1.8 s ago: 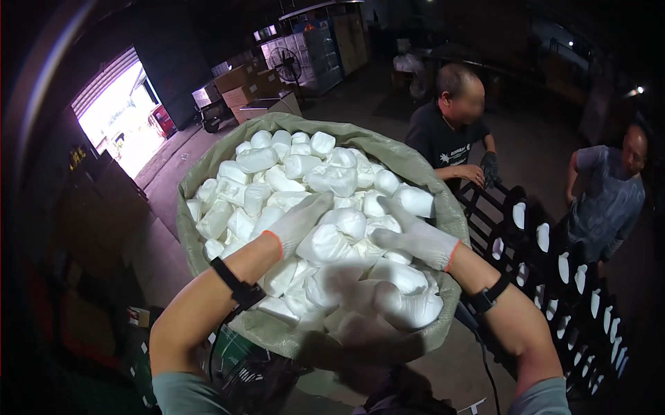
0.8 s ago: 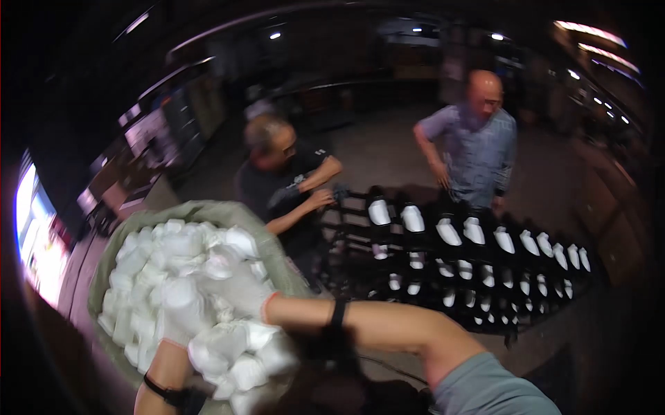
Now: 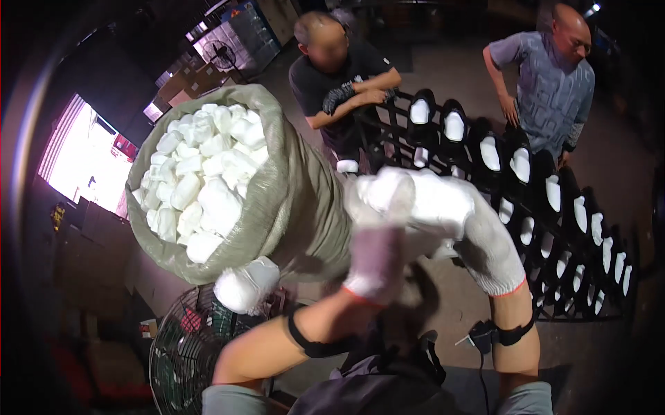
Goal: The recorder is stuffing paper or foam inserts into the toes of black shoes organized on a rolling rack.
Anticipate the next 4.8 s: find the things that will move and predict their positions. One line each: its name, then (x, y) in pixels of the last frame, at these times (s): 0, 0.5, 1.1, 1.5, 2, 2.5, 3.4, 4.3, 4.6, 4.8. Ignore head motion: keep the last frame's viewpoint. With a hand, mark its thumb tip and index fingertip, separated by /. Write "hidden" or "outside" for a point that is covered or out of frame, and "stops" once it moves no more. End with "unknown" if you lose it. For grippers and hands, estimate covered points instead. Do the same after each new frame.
bunch of white inserts: (416, 207) (450, 304) (407, 282) hidden hidden hidden hidden hidden hidden hidden
white shoe insert: hidden (378, 307) (378, 307) (332, 297) (411, 268) (413, 253) hidden (444, 251) (438, 243) (439, 242)
white shoe insert: hidden hidden hidden (425, 271) (423, 267) (437, 247) (429, 234) (425, 238) stops
left hand: (392, 193)/(394, 186) (445, 288)/(439, 287) (397, 284)/(395, 281) (327, 301)/(322, 299) (417, 283)/(419, 274) (422, 250)/(422, 246) (422, 252)/(423, 250) (447, 252)/(447, 248) stops
right hand: (458, 214)/(425, 187) (468, 294)/(454, 294) (417, 285)/(418, 283) (421, 278)/(423, 269) (429, 269)/(430, 264) (437, 245)/(439, 241) (428, 229)/(432, 224) (454, 246)/(456, 244) (442, 242)/(449, 243) (445, 239)/(450, 239)

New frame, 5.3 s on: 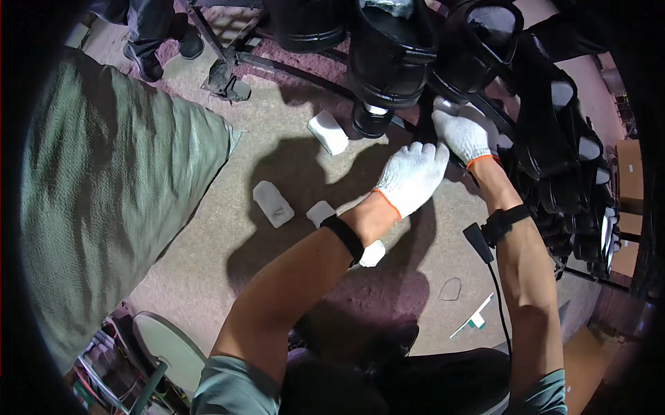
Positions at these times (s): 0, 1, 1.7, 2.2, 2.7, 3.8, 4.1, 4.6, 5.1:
white shoe insert: (328, 133) (407, 204) (471, 137) (471, 137) (477, 148) stops
white shoe insert: (445, 108) (448, 126) stops
white shoe insert: (322, 215) (322, 215) (322, 215) (335, 231) (344, 242) (505, 216) (497, 224) (492, 229) hidden
white shoe insert: (371, 252) (371, 252) (371, 252) (371, 252) (369, 253) (517, 217) (503, 190) (499, 167) (508, 178)
left hand: (429, 166)/(432, 155) (399, 205)/(410, 200) (460, 188)/(464, 167) (353, 217)/(373, 196) (337, 245)/(340, 233) (486, 222)/(489, 207) (479, 225)/(483, 213) (479, 226)/(478, 216) (488, 216)/(486, 195)
right hand: (436, 119)/(440, 121) (436, 236)/(450, 186) (471, 129)/(478, 116) (473, 135)/(476, 128) (394, 251)/(389, 219) (526, 223)/(526, 207) (522, 181)/(521, 175) (494, 170)/(501, 163) (514, 175)/(516, 166)

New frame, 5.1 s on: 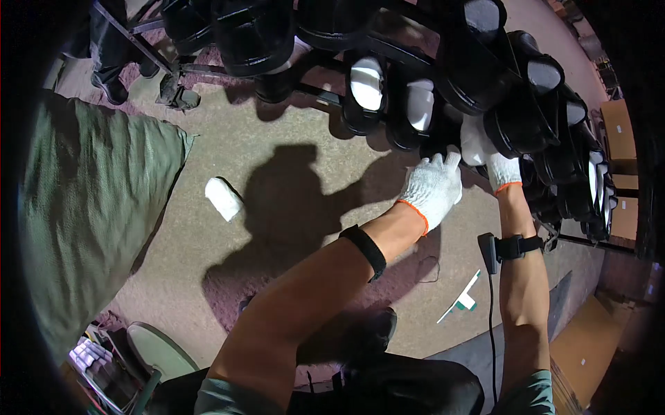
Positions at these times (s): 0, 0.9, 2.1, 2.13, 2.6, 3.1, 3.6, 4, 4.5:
white shoe insert: hidden hidden hidden hidden (475, 202) (500, 146) (495, 148) hidden hidden
white shoe insert: (473, 140) (444, 132) (452, 130) (457, 132) stops
left hand: (451, 183)/(447, 160) (440, 204)/(439, 191) (447, 190)/(440, 191) (448, 190)/(441, 192) (452, 195)/(456, 189) (476, 173)/(469, 156) (473, 185)/(473, 166) (452, 209)/(457, 193) (232, 194)/(207, 179)
right hand: (478, 135)/(480, 126) (446, 154)/(445, 140) (446, 109)/(447, 104) (444, 107)/(447, 100) (499, 203)/(479, 164) (513, 148)/(504, 151) (482, 154)/(476, 143) (481, 135)/(489, 124) (472, 141)/(476, 138)

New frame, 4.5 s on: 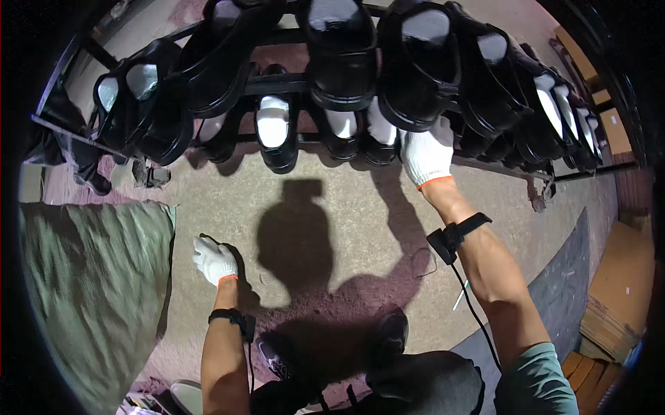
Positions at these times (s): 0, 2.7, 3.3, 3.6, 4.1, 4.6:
right hand: (409, 123)/(413, 118) (203, 277)/(143, 221) unknown

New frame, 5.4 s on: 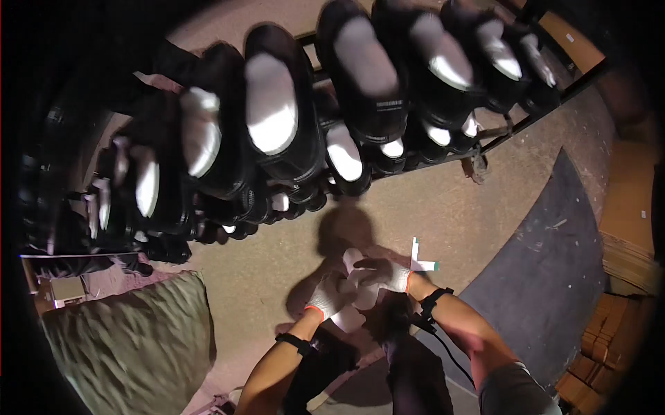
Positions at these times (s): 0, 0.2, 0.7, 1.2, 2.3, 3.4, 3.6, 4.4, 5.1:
bunch of white inserts: (355, 287) (369, 267) hidden hidden hidden hidden hidden hidden hidden
white shoe insert: hidden hidden (420, 209) (453, 148) (451, 145) (445, 152) (446, 153) (448, 157) (440, 250)
black leather shoe: hidden (437, 163) (437, 163) (437, 163) (437, 163) (437, 163) (437, 163) (440, 169) (428, 221)
left hand: (352, 298)/(343, 277) (365, 276)/(361, 259) (409, 247)/(407, 214) (453, 184)/(443, 156) (449, 194)/(448, 170) (446, 188)/(442, 169) (442, 200)/(441, 193) (426, 167)/(438, 171) (414, 233)/(417, 222)
right hand: (366, 284)/(352, 271) (387, 253)/(381, 242) (418, 211)/(429, 193) (459, 140)/(468, 135) (467, 148)/(470, 146) (439, 144)/(445, 137) (440, 143)/(446, 139) (459, 152)/(463, 147) (439, 254)/(445, 235)

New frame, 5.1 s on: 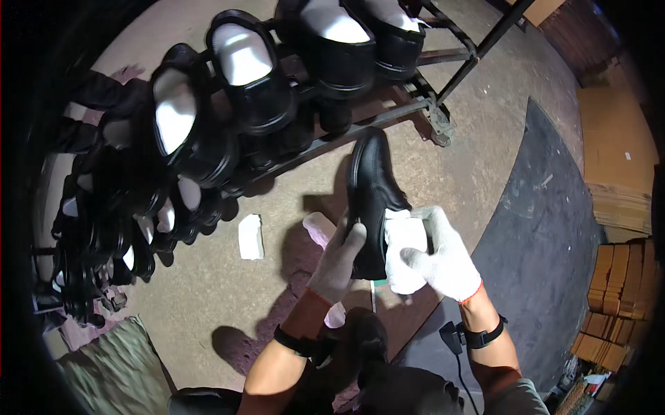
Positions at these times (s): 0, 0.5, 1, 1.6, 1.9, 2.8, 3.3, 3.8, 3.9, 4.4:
white shoe insert: (405, 249) (396, 268) (378, 257) (405, 273) (418, 202) (392, 98) stops
white shoe insert: (320, 228) (320, 228) (320, 228) (320, 228) (320, 228) (367, 214) (367, 108) (347, 105) (348, 107) (392, 169)
black leather shoe: (374, 202) (357, 244) (345, 248) (391, 230) (394, 185) (393, 109) stops
black leather shoe: (335, 114) (335, 114) (335, 114) (335, 114) (335, 114) (335, 114) (335, 114) (335, 114) (335, 114) (341, 154)
left hand: (360, 227)/(364, 210) (354, 263)/(362, 243) (354, 266)/(355, 240) (378, 254)/(364, 217) (397, 207)/(394, 186) (359, 221)/(350, 198) (345, 128)/(337, 119) (342, 151)/(336, 146) (329, 149)/(341, 153) (331, 161)/(353, 152)
right hand: (405, 253)/(411, 221) (396, 249)/(402, 230) (379, 247)/(388, 229) (409, 260)/(412, 243) (419, 231)/(427, 213) (369, 200)/(360, 204) (371, 86)/(380, 81) (336, 101)/(343, 101) (339, 103)/(346, 99) (382, 155)/(396, 141)

